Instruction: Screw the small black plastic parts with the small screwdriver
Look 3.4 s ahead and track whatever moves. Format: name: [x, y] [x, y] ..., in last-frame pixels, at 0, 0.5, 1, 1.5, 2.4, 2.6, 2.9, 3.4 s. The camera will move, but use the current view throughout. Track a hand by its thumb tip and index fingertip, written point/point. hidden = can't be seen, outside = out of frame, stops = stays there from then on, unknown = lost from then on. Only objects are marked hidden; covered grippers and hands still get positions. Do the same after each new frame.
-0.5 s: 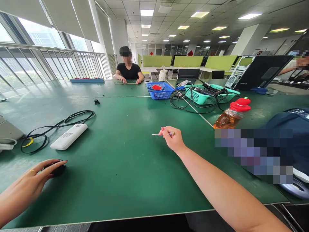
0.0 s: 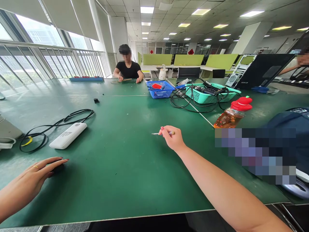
small screwdriver: [164, 133] [163, 133] [159, 133] [157, 143] [155, 146] [156, 145] [157, 144] [155, 146]
small black plastic part: hidden [66, 163] [146, 136] stops
right hand: [162, 127]/[160, 137] [161, 128]/[159, 137] [155, 133]/[156, 136] [151, 142]/[153, 146] [149, 146]/[153, 149] [150, 144]/[154, 147] [150, 143]/[154, 147] [149, 146]/[153, 149]

